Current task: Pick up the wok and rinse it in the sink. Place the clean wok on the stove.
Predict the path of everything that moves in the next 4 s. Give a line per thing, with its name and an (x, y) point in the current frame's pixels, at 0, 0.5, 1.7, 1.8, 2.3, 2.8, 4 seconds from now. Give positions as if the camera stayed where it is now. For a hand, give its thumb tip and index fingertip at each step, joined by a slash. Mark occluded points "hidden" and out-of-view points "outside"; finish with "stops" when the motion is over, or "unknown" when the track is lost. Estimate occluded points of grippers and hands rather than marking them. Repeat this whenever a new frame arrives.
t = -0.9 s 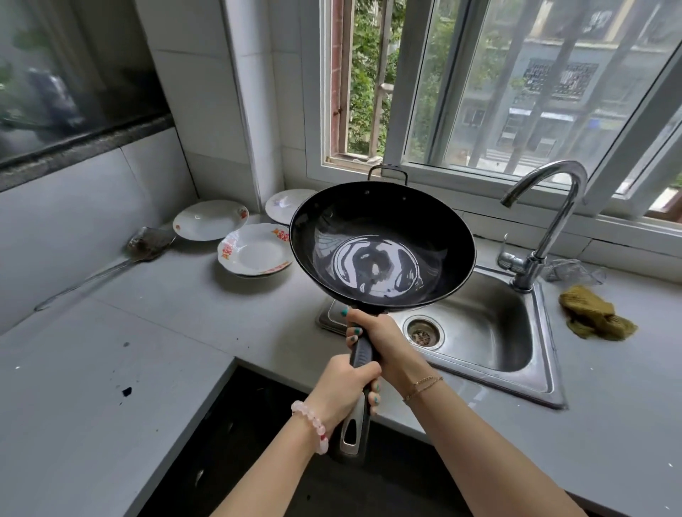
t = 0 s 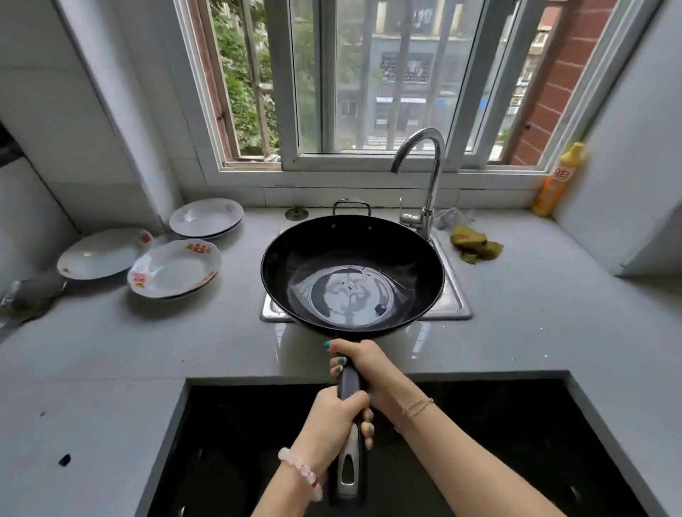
black wok with long handle: (353, 274) (478, 343) outside outside outside outside outside
left hand: (366, 401)/(365, 402) outside outside outside outside outside outside
right hand: (323, 347)/(333, 347) (411, 403)/(424, 419) outside outside outside outside outside

